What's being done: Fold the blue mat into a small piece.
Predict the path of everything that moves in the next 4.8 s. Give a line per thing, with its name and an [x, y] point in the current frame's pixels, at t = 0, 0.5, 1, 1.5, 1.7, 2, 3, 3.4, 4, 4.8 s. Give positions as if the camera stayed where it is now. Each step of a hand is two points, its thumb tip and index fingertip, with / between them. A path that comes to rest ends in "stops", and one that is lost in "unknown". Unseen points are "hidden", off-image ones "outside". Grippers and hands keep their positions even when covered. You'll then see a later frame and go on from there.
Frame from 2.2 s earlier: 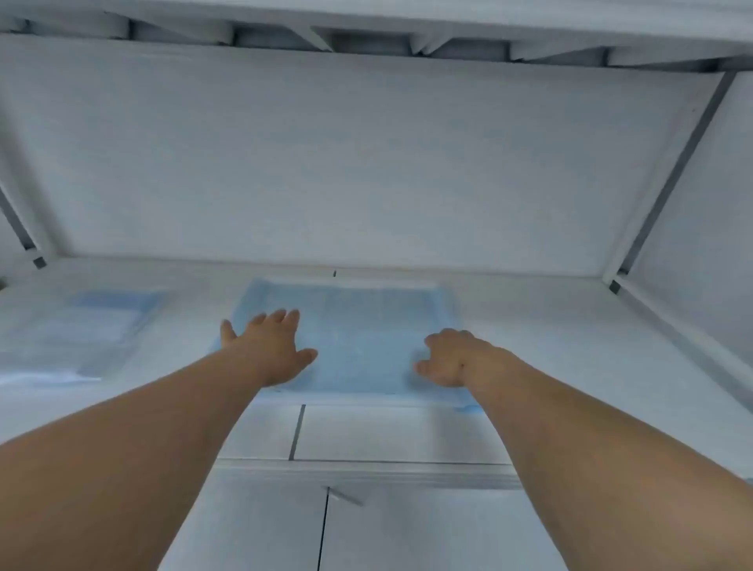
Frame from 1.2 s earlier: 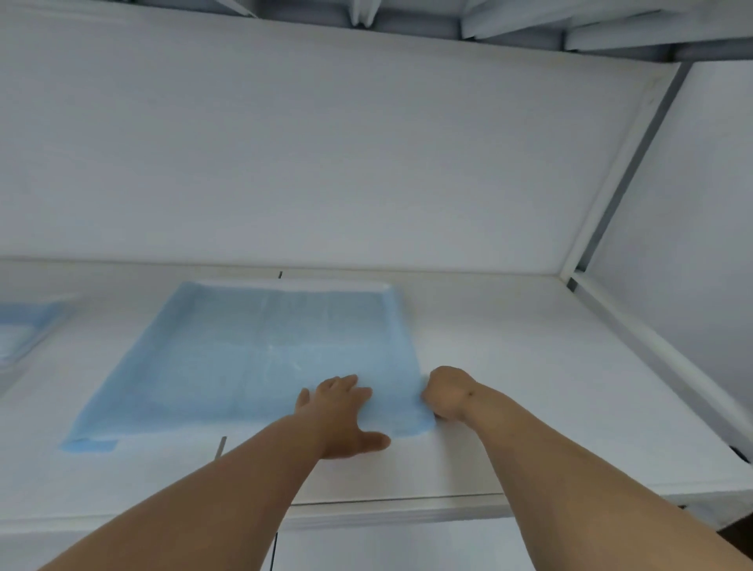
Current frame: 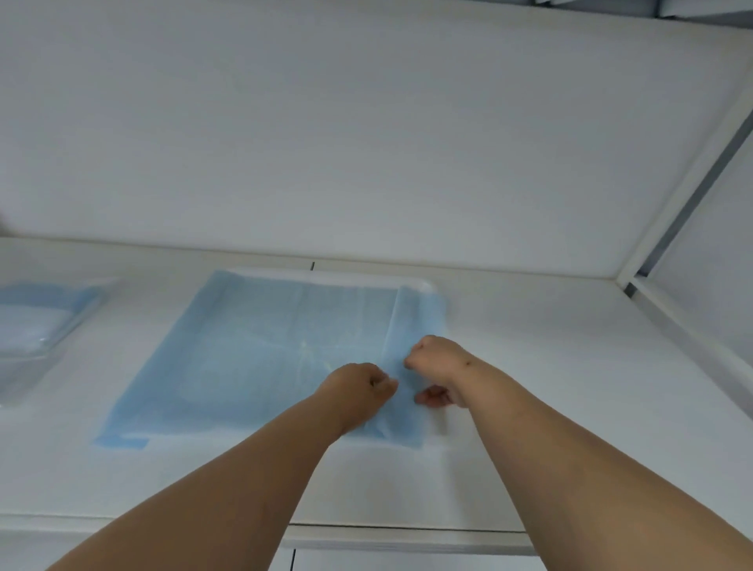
blue mat: [296, 351] [294, 348] [293, 350] [286, 348] [282, 347] stops
left hand: [392, 378]/[384, 389] [425, 427]/[394, 392] [384, 364]/[361, 358] [351, 360]/[328, 334] [334, 359]/[334, 326] [329, 362]/[342, 345] [337, 359]/[333, 319] [344, 352]/[340, 319] [342, 357]/[332, 319] [346, 357]/[334, 337]
right hand: [414, 366]/[411, 368] [413, 376]/[419, 364] [366, 339]/[353, 331] [355, 313]/[354, 312] [382, 311]/[383, 294] [360, 298]/[357, 283] [364, 314]/[368, 275] [396, 335]/[397, 336] [421, 336]/[419, 334] [425, 354]/[425, 357]

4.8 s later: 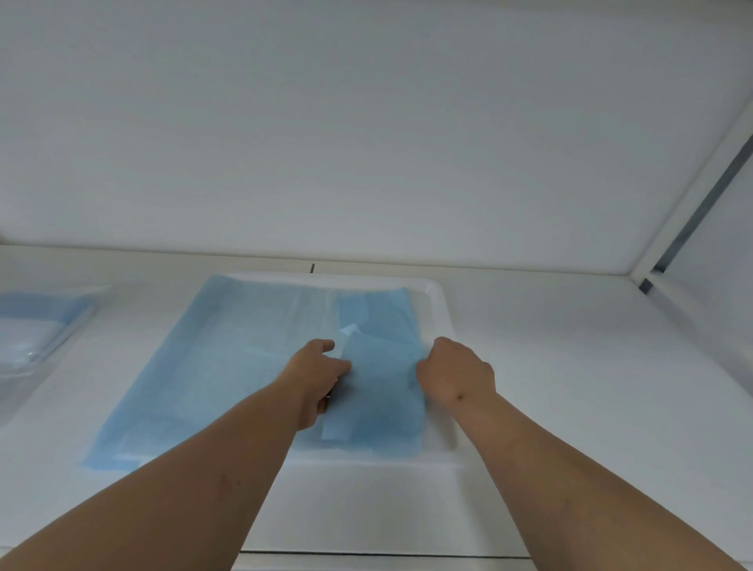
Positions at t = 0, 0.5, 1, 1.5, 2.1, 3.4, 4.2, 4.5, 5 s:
blue mat: [277, 357] [275, 363] [277, 363] [277, 363] [282, 362] [264, 411] [265, 409] [269, 402] [269, 398]
white plastic tray: [296, 359] [296, 359] [296, 359] [296, 359] [296, 359] [291, 407] stops
left hand: [348, 367]/[336, 345] [354, 381]/[340, 358] [354, 392]/[339, 357] [347, 390]/[337, 362] [347, 372]/[343, 343] [360, 393]/[338, 382] [340, 365]/[355, 366] [357, 350]/[360, 332] [355, 355]/[373, 324]
right hand: [432, 363]/[432, 365] [409, 418]/[421, 425] [430, 409]/[450, 420] [435, 429]/[447, 434] [432, 368]/[433, 378] [434, 402]/[441, 400] [443, 363]/[435, 365] [427, 343]/[434, 354] [442, 346]/[442, 356]

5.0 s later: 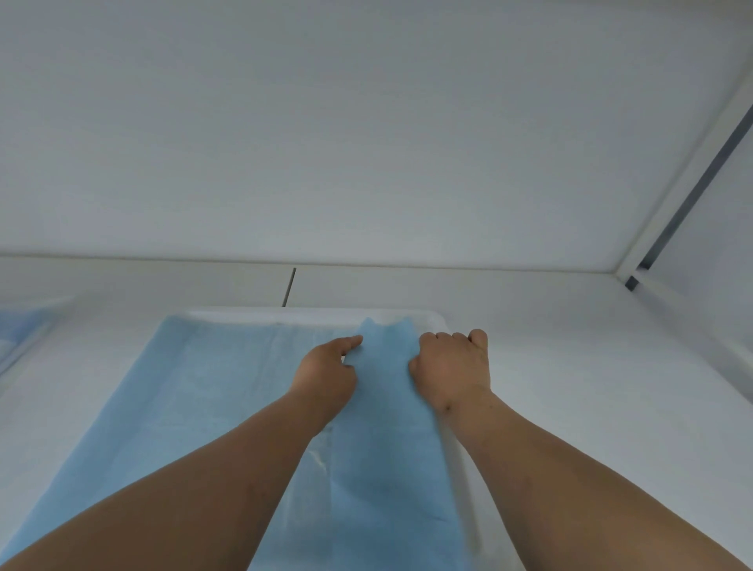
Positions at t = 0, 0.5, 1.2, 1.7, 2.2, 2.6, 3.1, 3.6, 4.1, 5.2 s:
blue mat: [247, 417] [250, 407] [246, 413] [257, 442] [242, 454] [243, 453] [285, 441] [287, 434] [287, 434] [276, 437]
left hand: [341, 366]/[359, 332] [347, 369]/[359, 336] [358, 382]/[344, 341] [188, 374]/[173, 345] [72, 441]/[81, 445] [81, 401]/[86, 398] [148, 407]/[143, 398] [172, 393]/[183, 386] [217, 359]/[227, 345] [169, 440]/[136, 464]
right hand: [432, 354]/[432, 363] [433, 361]/[427, 362] [384, 370]/[404, 361] [286, 382]/[308, 364] [201, 413]/[220, 397] [205, 412]/[220, 395] [243, 393]/[235, 384] [204, 407]/[209, 401] [198, 410]/[228, 419] [226, 461]/[225, 452]

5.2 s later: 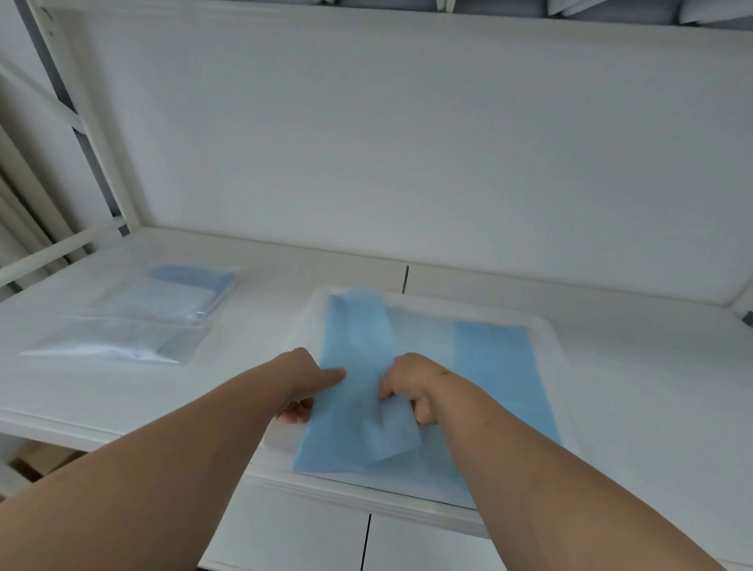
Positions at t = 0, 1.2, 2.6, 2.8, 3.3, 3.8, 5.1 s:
blue mat: [418, 389] [423, 388] [418, 389] [421, 390] [426, 390] [425, 391] [436, 390]
left hand: [342, 375]/[315, 389] [332, 377]/[319, 389] [326, 388]/[331, 358] [383, 372]/[389, 352] [463, 409]/[459, 384] [474, 414]/[458, 386] [493, 427]/[476, 389]
right hand: [381, 399]/[376, 394] [358, 400]/[344, 398] [383, 377]/[394, 353] [450, 360]/[451, 350] [537, 388]/[533, 384] [550, 401]/[543, 404] [565, 419]/[567, 425]

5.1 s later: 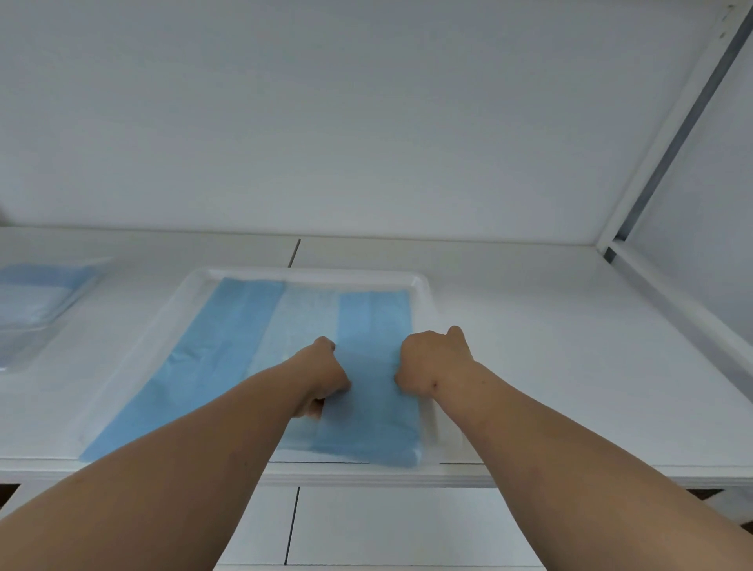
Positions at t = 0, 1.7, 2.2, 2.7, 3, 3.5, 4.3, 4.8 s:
left hand: [348, 384]/[341, 350] [342, 345]/[352, 351] [344, 337]/[349, 317] [355, 343]/[348, 312] [378, 343]/[373, 307] [419, 420]/[396, 347] [420, 448]/[416, 451] [382, 436]/[401, 412]
right hand: [417, 365]/[416, 370] [426, 321]/[415, 331] [425, 313]/[419, 321] [422, 308]/[416, 308] [409, 320]/[408, 327] [422, 360]/[418, 352] [417, 388]/[406, 385] [445, 387]/[443, 397]

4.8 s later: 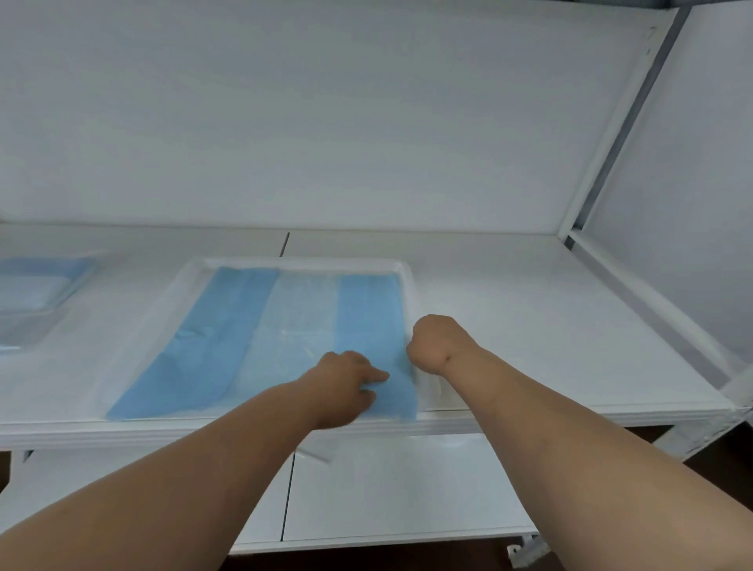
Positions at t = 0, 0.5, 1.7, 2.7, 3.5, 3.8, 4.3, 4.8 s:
blue mat: [289, 337] [295, 335] [252, 337] [257, 343] [258, 344] [252, 347] [253, 344] [288, 349]
left hand: [373, 390]/[388, 372] [373, 393]/[379, 377] [266, 356]/[276, 323] [262, 357]/[271, 339] [235, 340]/[220, 310] [190, 347]/[174, 322] [189, 345]/[185, 344] [290, 310]/[285, 286]
right hand: [426, 348]/[424, 355] [408, 352]/[406, 353] [284, 316]/[275, 317] [323, 327]/[329, 312] [274, 350]/[286, 328] [234, 389]/[262, 329] [239, 361]/[264, 317] [296, 285]/[296, 306]

